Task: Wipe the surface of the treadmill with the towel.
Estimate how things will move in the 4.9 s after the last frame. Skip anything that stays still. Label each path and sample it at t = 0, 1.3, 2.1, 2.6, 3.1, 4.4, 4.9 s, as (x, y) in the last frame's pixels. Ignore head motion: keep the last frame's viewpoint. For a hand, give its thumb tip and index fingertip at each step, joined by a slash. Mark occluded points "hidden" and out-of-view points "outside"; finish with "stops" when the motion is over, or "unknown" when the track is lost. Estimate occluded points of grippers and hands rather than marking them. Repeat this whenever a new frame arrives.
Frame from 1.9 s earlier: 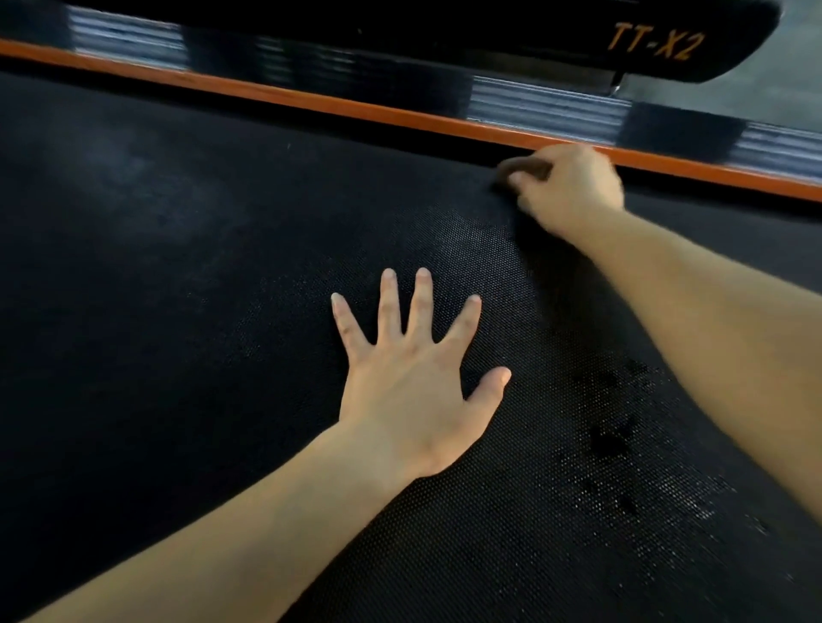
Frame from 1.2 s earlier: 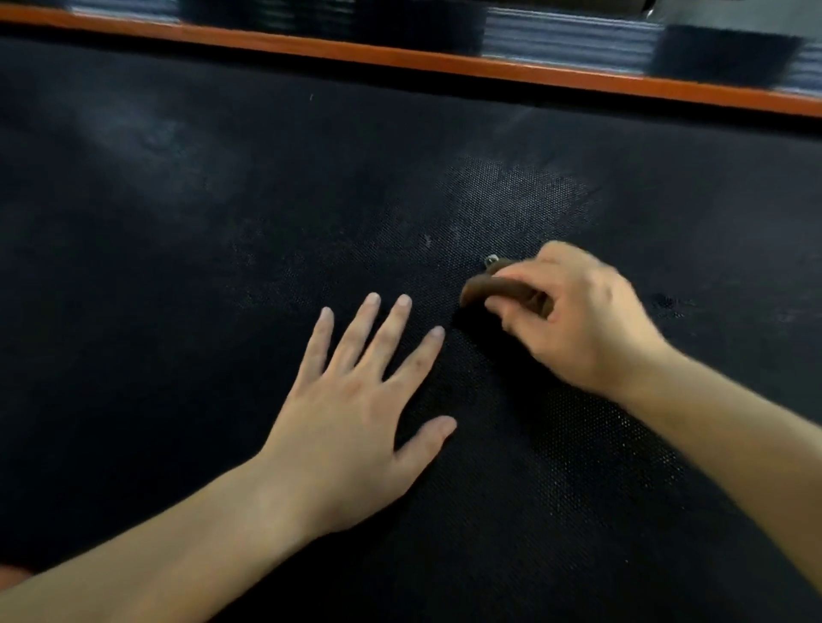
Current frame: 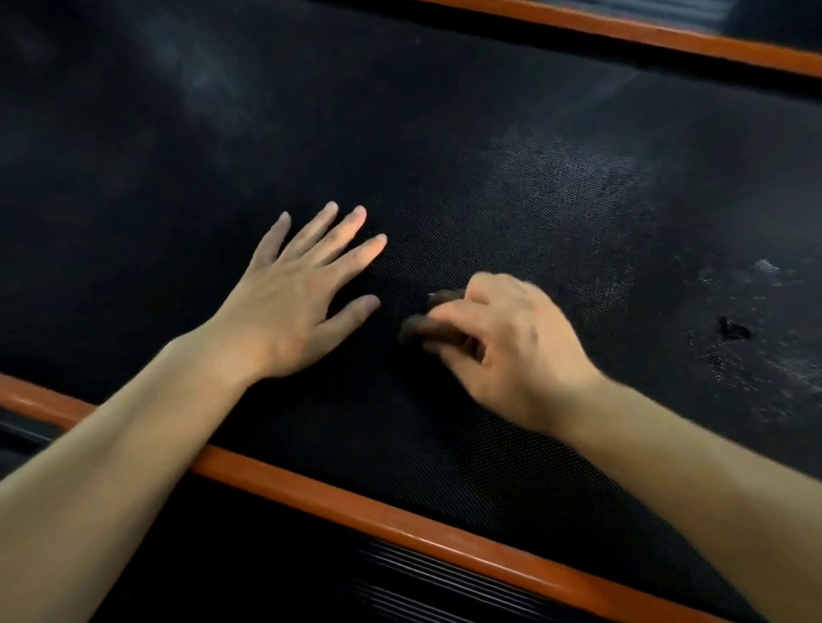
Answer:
brown folded towel: (443, 328) (436, 434) (530, 464) (634, 455) (696, 287) (735, 114) (742, 104)
left hand: (374, 295)/(380, 231) (321, 284)/(327, 224) (403, 318)/(393, 247) (469, 318)/(461, 252) (558, 294)/(560, 225) (655, 209)/(639, 156) (659, 208)/(642, 154)
right hand: (429, 345)/(428, 327) (421, 456)/(414, 434) (518, 483)/(507, 450) (627, 474)/(603, 435) (685, 289)/(680, 272) (728, 110)/(733, 90) (733, 108)/(734, 87)

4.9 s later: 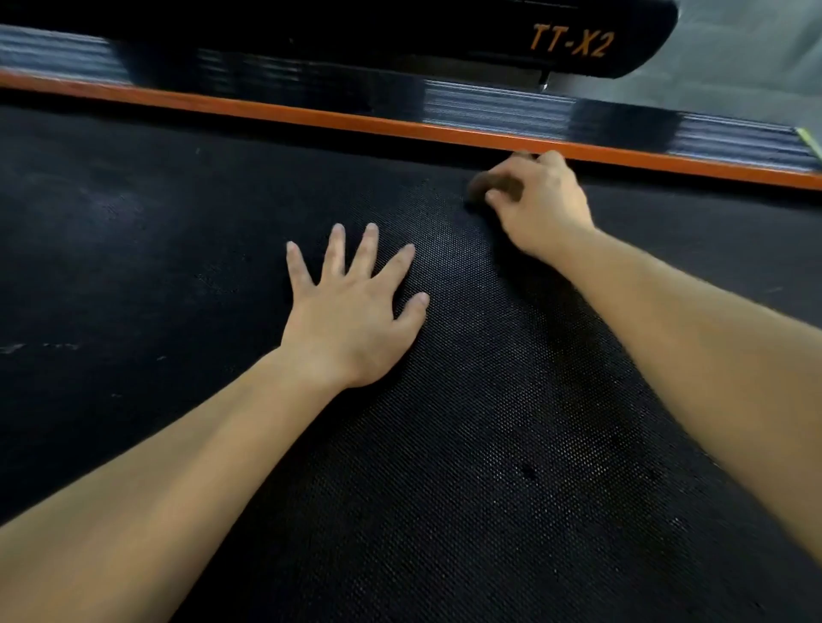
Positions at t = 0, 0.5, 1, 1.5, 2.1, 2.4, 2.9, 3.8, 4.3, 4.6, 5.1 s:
brown folded towel: (498, 185) (519, 166) (503, 225) (541, 247) (539, 270) (561, 300) (552, 374) outside outside outside (630, 596)
left hand: (423, 290)/(410, 237) (422, 292)/(410, 238) (424, 295)/(409, 242) (437, 340)/(416, 274) (429, 341)/(414, 279) (426, 340)/(414, 280) (423, 347)/(414, 287) (406, 433)/(407, 348) (425, 426)/(407, 346) (484, 451)/(469, 367) (507, 449)/(484, 361)
right hand: (489, 189)/(489, 171) (510, 171)/(515, 157) (491, 233)/(492, 213) (531, 256)/(529, 231) (525, 272)/(533, 253) (546, 305)/(548, 282) (525, 387)/(526, 352) outside outside outside outside/(584, 569)

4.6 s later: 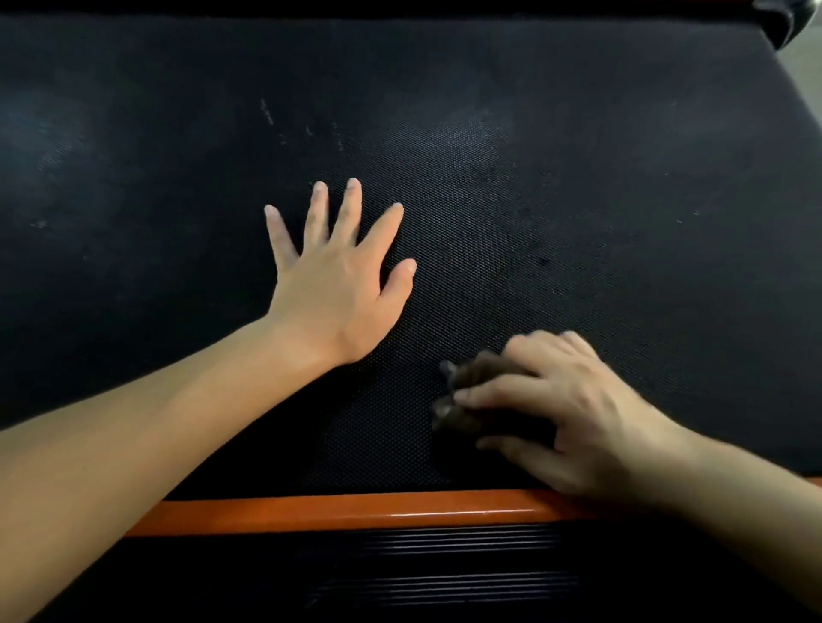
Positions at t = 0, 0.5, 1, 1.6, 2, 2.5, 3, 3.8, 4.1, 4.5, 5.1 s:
brown folded towel: (488, 403) (512, 331) (534, 220) (526, 145) (505, 109) (494, 67) (526, 13) (491, 14) (570, 16) (572, 34) (638, 28)
left hand: (406, 258)/(392, 198) (424, 254)/(405, 193) (437, 206)/(418, 153) (459, 193)/(436, 136) (463, 183)/(434, 126) (467, 159)/(434, 107) (467, 125)/(435, 78) (465, 117)/(435, 69) (479, 115)/(445, 70) (517, 139)/(483, 89) (517, 140)/(484, 92)
right hand: (481, 429)/(460, 389) (501, 358)/(484, 326) (516, 226)/(518, 205) (507, 153)/(508, 134) (487, 112)/(490, 101) (479, 77)/(481, 64) (520, 13)/(529, 13) (483, 16)/(489, 7) (554, 15)/(564, 12) (558, 41)/(564, 35) (616, 32)/(627, 28)

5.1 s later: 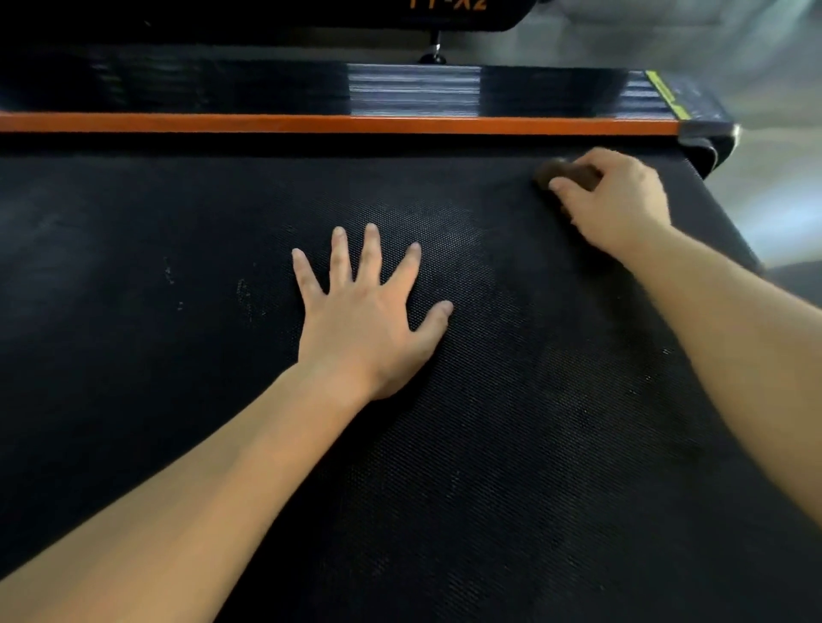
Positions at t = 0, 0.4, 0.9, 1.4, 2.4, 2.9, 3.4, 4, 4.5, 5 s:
brown folded towel: (568, 175) (573, 235) (605, 276) (596, 396) (596, 622) (763, 562) (717, 526) (672, 312) (636, 220) (611, 223)
left hand: (447, 299)/(414, 239) (482, 374)/(445, 294) (490, 416)/(450, 324) (489, 414)/(449, 325) (482, 449)/(458, 363) (484, 457)/(454, 366) (575, 427)/(543, 349) (580, 431)/(547, 349) (576, 371)/(542, 306) (580, 368)/(543, 297)
right hand: (546, 179)/(557, 172) (557, 240)/(565, 227) (589, 277)/(598, 263) (577, 411)/(581, 390) outside/(573, 597) (728, 594)/(712, 538) (706, 552)/(686, 498) (662, 317)/(664, 296) (626, 223)/(635, 212) (607, 227)/(615, 211)

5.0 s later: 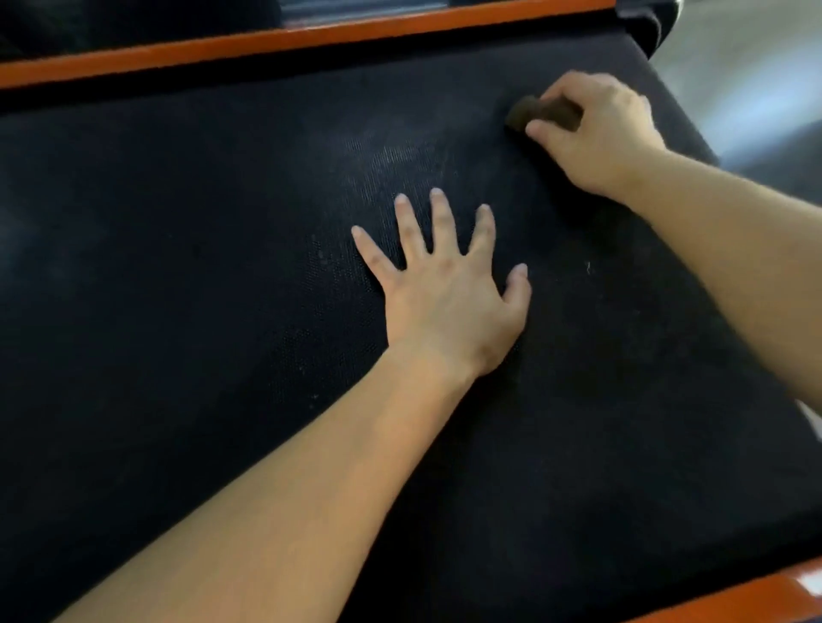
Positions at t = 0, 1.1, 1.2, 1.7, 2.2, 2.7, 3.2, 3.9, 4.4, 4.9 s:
brown folded towel: (545, 113) (497, 52) (513, 45) (602, 23) (619, 42) (631, 123) (679, 204) (727, 223) outside outside
left hand: (518, 263)/(480, 200) (555, 234)/(506, 173) (555, 234)/(506, 173) (559, 234)/(520, 177) (592, 243)/(537, 179) (599, 244)/(544, 184) (595, 246)/(542, 186) (595, 247)/(539, 188) (684, 331)/(620, 256) (681, 346)/(621, 268)
right hand: (540, 117)/(548, 100) (487, 52)/(498, 48) (506, 52)/(514, 47) (589, 30)/(599, 27) (604, 50)/(609, 38) (621, 131)/(623, 117) (668, 221)/(651, 204) (713, 236)/(699, 217) (816, 368)/(776, 337) outside/(800, 381)

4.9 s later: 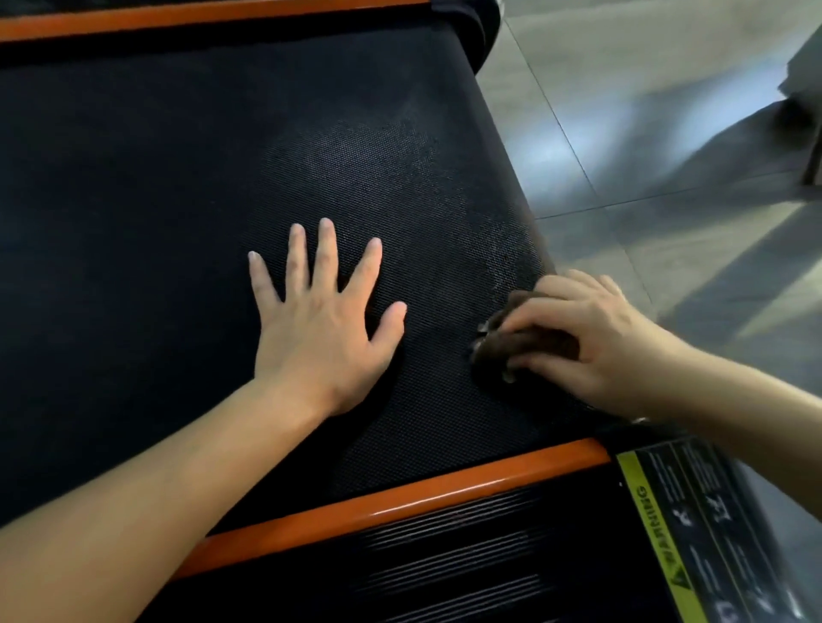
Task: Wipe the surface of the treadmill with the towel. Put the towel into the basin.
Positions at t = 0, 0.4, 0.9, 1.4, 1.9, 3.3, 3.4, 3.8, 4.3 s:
brown folded towel: (524, 340) (512, 364) (536, 361) (477, 348) (226, 432) hidden outside outside outside
left hand: (398, 300)/(370, 234) (370, 337)/(366, 269) (349, 377)/(351, 304) (299, 389)/(304, 341) (189, 431)/(215, 428) unknown
right hand: (514, 358)/(497, 332) (501, 388)/(485, 361) (521, 392)/(494, 361) (461, 371)/(446, 328) (170, 489)/(238, 338) unknown

